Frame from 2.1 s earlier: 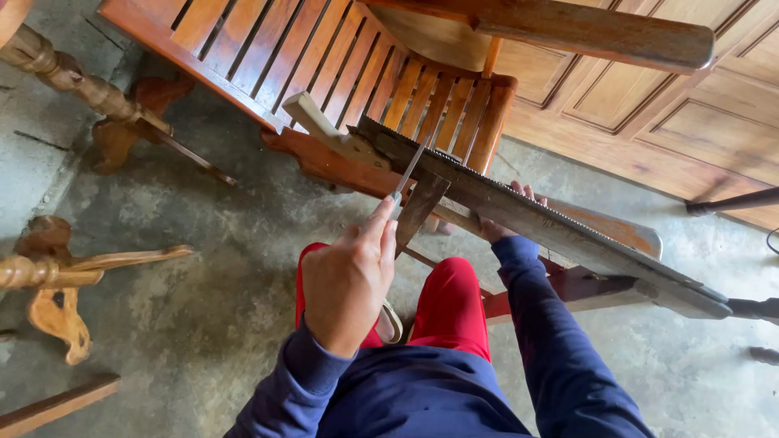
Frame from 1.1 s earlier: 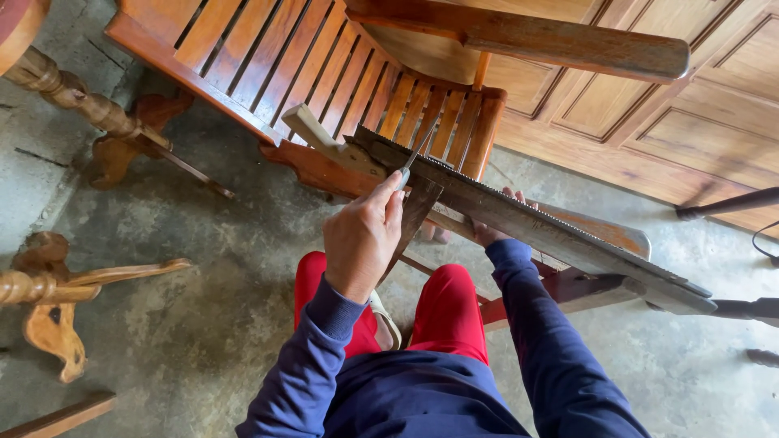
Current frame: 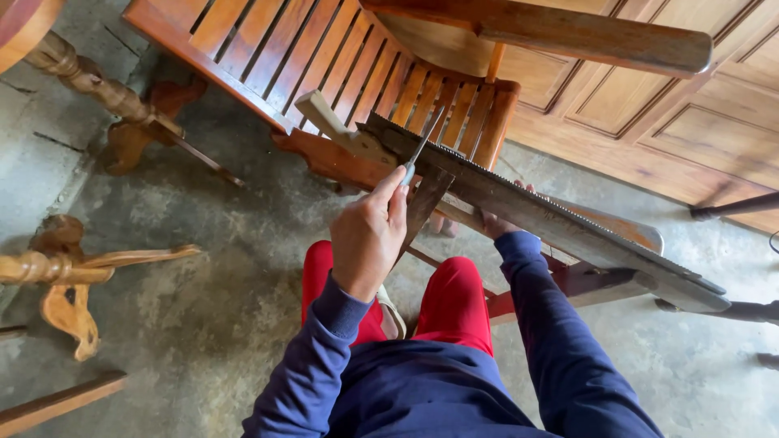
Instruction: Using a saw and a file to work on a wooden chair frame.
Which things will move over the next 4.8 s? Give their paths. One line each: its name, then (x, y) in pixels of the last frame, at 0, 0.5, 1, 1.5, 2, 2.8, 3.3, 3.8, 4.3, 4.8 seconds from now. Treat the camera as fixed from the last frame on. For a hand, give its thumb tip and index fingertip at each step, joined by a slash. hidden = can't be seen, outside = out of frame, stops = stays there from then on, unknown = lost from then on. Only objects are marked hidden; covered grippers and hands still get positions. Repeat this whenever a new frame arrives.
metal file with dark handle: (416, 155) (411, 167) (409, 166) (425, 134) (415, 139) (412, 158) (413, 147) (413, 156) (432, 119) (419, 151)
left hand: (404, 187)/(402, 169) (397, 205)/(394, 186) (394, 206)/(390, 183) (412, 176)/(408, 157) (402, 174)/(400, 156) (403, 198)/(400, 176) (399, 186)/(397, 164) (403, 197)/(399, 173) (421, 155)/(418, 132) (406, 188)/(404, 165)

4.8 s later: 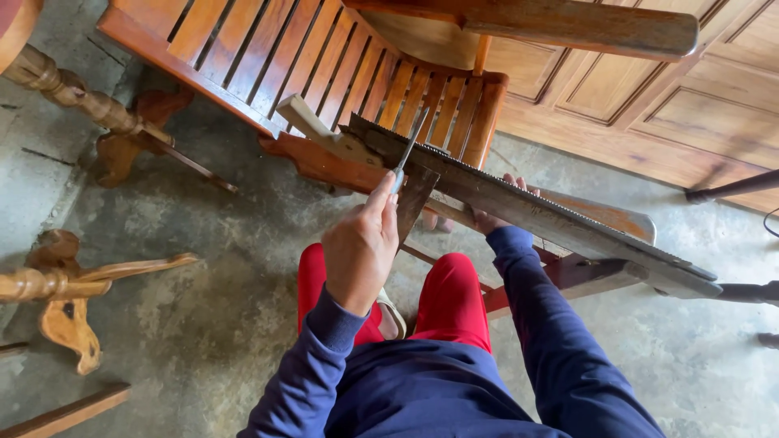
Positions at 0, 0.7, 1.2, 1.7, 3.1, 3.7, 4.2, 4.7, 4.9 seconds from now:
metal file with dark handle: (404, 159) (399, 164) (395, 177) (412, 131) (401, 152) (391, 170) (404, 137) (394, 166) (396, 170)
left hand: (392, 199)/(389, 174) (386, 207)/(382, 183) (386, 224)/(382, 196) (400, 171)/(397, 148) (389, 197)/(385, 173) (383, 215)/(378, 188) (397, 186)/(394, 158) (382, 211)/(378, 185) (384, 216)/(380, 190)
right hand: (472, 201)/(487, 183) (474, 203)/(487, 184) (473, 201)/(489, 180) (476, 203)/(492, 183) (471, 199)/(485, 181) (473, 198)/(487, 180) (473, 200)/(489, 178) (477, 207)/(480, 202) (477, 205)/(480, 193)

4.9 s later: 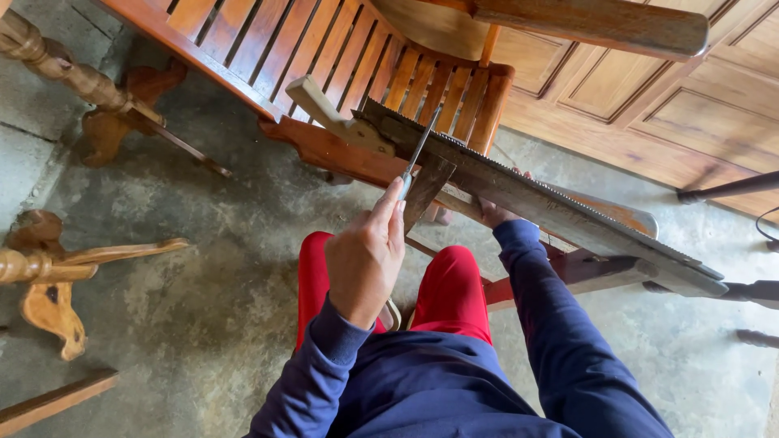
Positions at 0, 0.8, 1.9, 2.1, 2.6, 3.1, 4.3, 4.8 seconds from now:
metal file with dark handle: (414, 159) (427, 118) (425, 145) (421, 160) (383, 115) (368, 195) (319, 64) (291, 104)
handsaw clamped in a wooden frame: (536, 202) (536, 197) (541, 196) (536, 204) (527, 200) (513, 207) (499, 208) (503, 243)
left hand: (400, 205)/(397, 179) (417, 157)/(414, 135) (416, 193)/(413, 163) (412, 207)/(408, 178) (365, 171)/(367, 150) (370, 237)/(373, 248) (319, 116)/(314, 112) (297, 152)/(292, 149)
right hand: (482, 199)/(484, 188) (484, 197)/(490, 207) (488, 195)/(493, 205) (485, 206)/(489, 203) (479, 199)/(486, 186) (477, 201)/(495, 181) (485, 211)/(494, 195) (500, 263)/(500, 261)

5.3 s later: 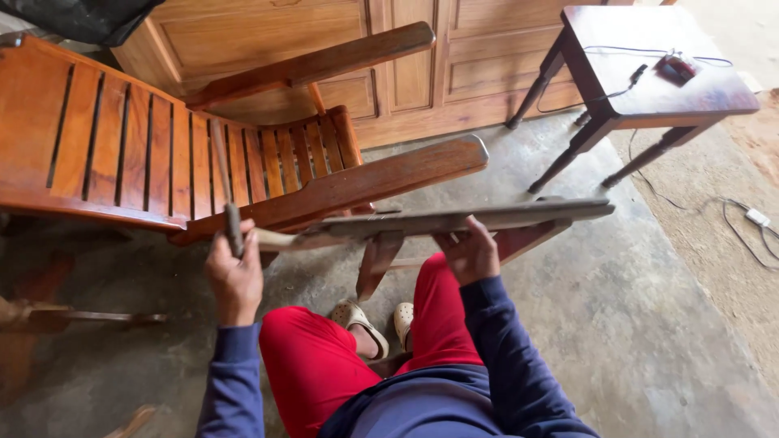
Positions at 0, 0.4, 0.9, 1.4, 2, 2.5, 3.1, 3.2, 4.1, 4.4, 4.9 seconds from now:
metal file with dark handle: (229, 197) (362, 144) (459, 214) (451, 299) (443, 307) (426, 294) (392, 291) (377, 293) (298, 328) (292, 331) (288, 331)
handsaw clamped in a wooden frame: (456, 221) (562, 202) (642, 216) (694, 256) (650, 294) (637, 299) (570, 291) (556, 287) (381, 235) (371, 225) (372, 219)
left hand: (252, 233)/(245, 226) (371, 185)/(370, 181) (460, 248)/(460, 246) (444, 342)/(446, 343) (439, 346)/(439, 346) (423, 335)/(424, 336) (397, 332)/(399, 332) (385, 334)/(388, 334) (319, 352)/(325, 350) (315, 354)/(322, 350) (310, 354)/(314, 349)
right hand: (473, 220)/(460, 214) (574, 199)/(554, 192) (670, 202)/(632, 203) (714, 226)/(694, 230) (676, 259)/(633, 272) (663, 270)/(613, 278) (596, 261)/(551, 286) (580, 258)/(537, 283) (387, 199)/(383, 235) (359, 188)/(374, 228) (396, 184)/(397, 198)

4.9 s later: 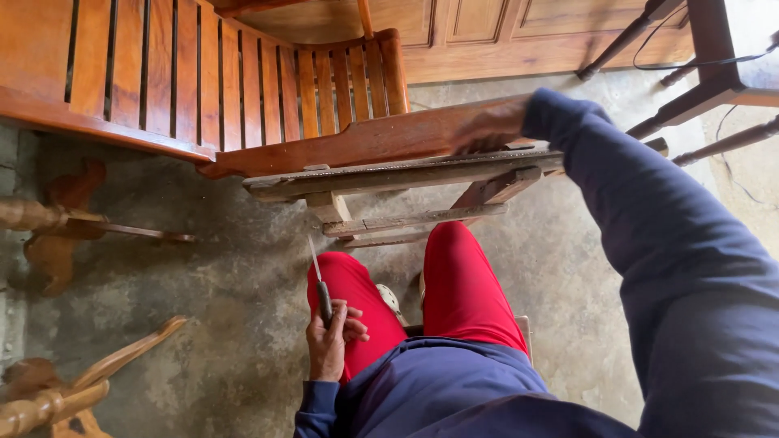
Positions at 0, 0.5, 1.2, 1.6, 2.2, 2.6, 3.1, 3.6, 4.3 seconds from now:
metal file with dark handle: (320, 280) (328, 266) (326, 263) (305, 272) (280, 293) (294, 281) (286, 287) (328, 267) (329, 204)
handsaw clamped in a wooden frame: (420, 174) (414, 173) (422, 137) (418, 105) (425, 94) (424, 104) (423, 112) stops
left hand: (340, 306)/(344, 302) (351, 292)/(354, 291) (351, 287)/(353, 287) (329, 298)/(332, 294) (309, 311)/(312, 307) (322, 303)/(323, 299) (317, 305)/(319, 305) (353, 290)/(355, 288) (354, 216)/(355, 216)
right hand: (458, 138)/(454, 154) (482, 184)/(471, 157) (486, 150)/(475, 125) (485, 120)/(481, 89) (482, 114)/(488, 78) (478, 114)/(477, 80) (416, 291)/(405, 273) (413, 328)/(409, 318) (388, 199)/(382, 191)

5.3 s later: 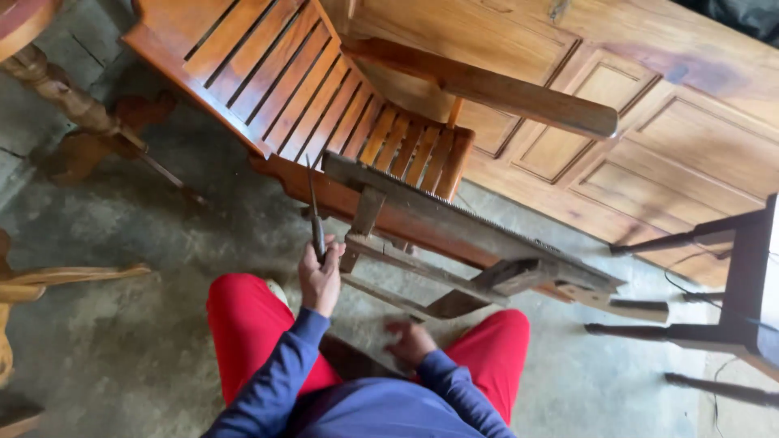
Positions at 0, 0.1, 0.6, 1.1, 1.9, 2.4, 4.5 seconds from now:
metal file with dark handle: (315, 215) (307, 232) (305, 308) (356, 269) (379, 244) (335, 282) (407, 209)
handsaw clamped in a wooden frame: (463, 229) (463, 229) (472, 226) (457, 223) (456, 227) (453, 216) (461, 272)
left hand: (333, 245)/(332, 239) (320, 265)/(320, 259) (303, 348)/(315, 343) (342, 304)/(347, 296) (360, 276)/(366, 250) (326, 325)/(325, 293) (385, 249)/(380, 242)
right hand: (385, 345)/(386, 330) (407, 326)/(403, 312) (417, 272)/(435, 241) (408, 271)/(426, 246) (404, 274)/(421, 261) (404, 264)/(421, 248) (369, 339)/(384, 323)

